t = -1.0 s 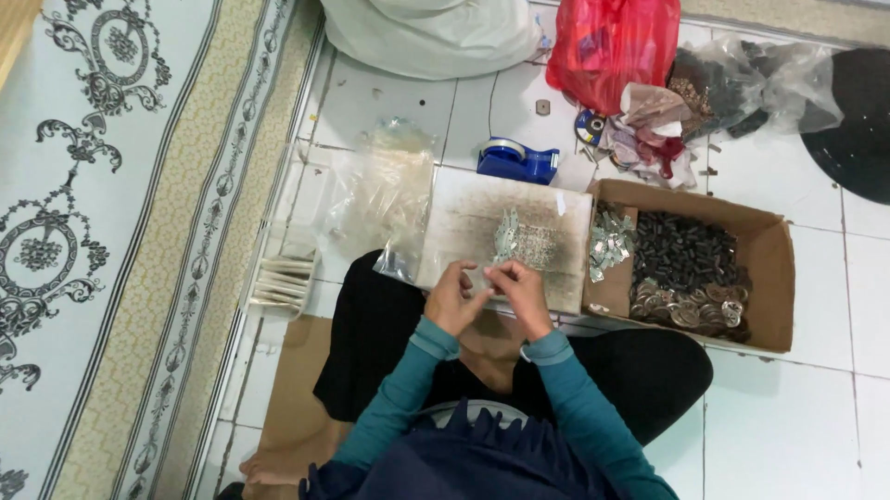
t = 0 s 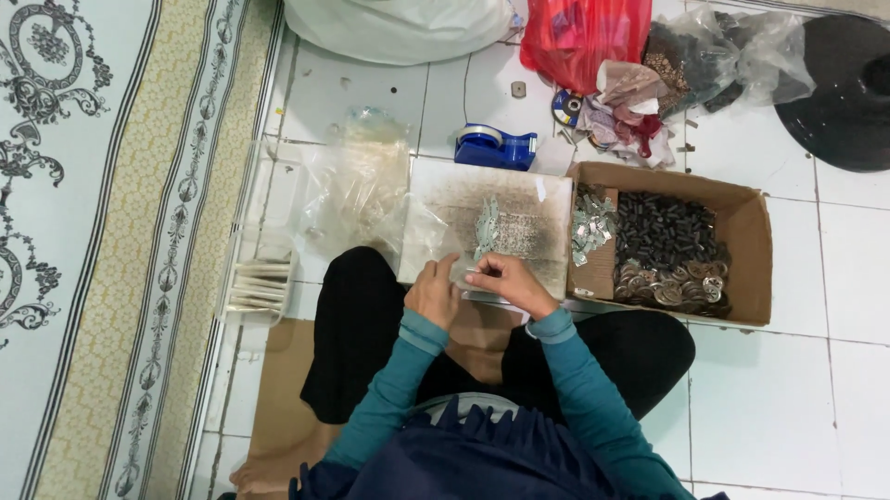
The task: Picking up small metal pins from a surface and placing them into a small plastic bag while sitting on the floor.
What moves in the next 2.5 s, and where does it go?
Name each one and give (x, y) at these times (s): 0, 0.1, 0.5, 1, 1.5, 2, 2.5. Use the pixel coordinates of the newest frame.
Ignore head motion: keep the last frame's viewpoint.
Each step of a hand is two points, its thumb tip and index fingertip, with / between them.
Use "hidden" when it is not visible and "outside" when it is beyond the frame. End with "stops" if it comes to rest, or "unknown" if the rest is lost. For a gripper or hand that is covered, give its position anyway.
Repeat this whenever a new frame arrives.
small clear plastic bag: (459, 269) (461, 268) (458, 248) (466, 243) stops
left hand: (451, 285)/(455, 253) (447, 281)/(454, 249) (439, 254)/(449, 231) (445, 251)/(452, 229) (451, 250)/(455, 230) stops
right hand: (467, 280)/(476, 280) (467, 279)/(474, 278) (501, 225)/(506, 219) (488, 236)/(497, 223) (502, 237)/(504, 227) (495, 233)/(501, 220) (515, 219)/(523, 214)

